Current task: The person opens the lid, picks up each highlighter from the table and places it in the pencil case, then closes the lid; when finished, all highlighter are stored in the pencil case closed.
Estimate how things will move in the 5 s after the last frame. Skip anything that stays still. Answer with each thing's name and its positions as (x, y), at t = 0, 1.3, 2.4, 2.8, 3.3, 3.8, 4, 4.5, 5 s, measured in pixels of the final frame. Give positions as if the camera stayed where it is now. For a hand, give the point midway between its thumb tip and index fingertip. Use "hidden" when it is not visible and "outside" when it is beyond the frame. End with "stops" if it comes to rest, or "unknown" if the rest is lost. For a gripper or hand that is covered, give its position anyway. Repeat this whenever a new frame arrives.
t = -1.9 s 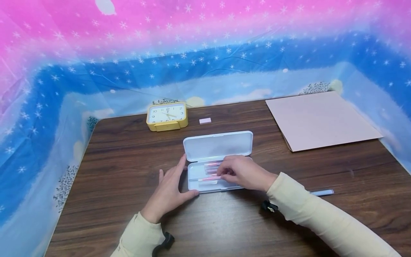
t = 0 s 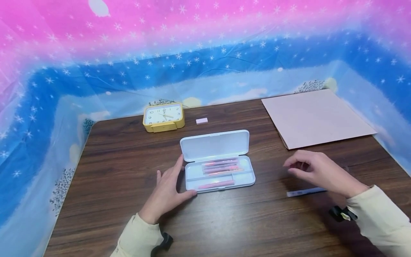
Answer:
pale blue highlighter: (308, 191) (308, 193) (290, 181) (256, 174) (226, 174) (216, 180) stops
right hand: (279, 167) (302, 189) (287, 178) (257, 171) (225, 171) (212, 174) (213, 171) (226, 156) (236, 132)

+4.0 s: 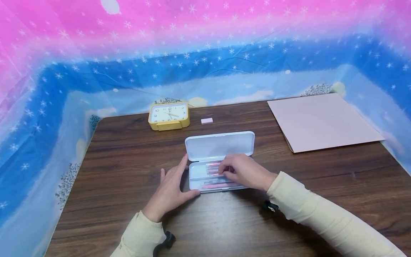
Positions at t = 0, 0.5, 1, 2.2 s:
white pencil case with hinged lid: (221, 162) (221, 162) (221, 162) (224, 173)
right hand: (218, 172) (231, 157) (241, 133) (243, 160)

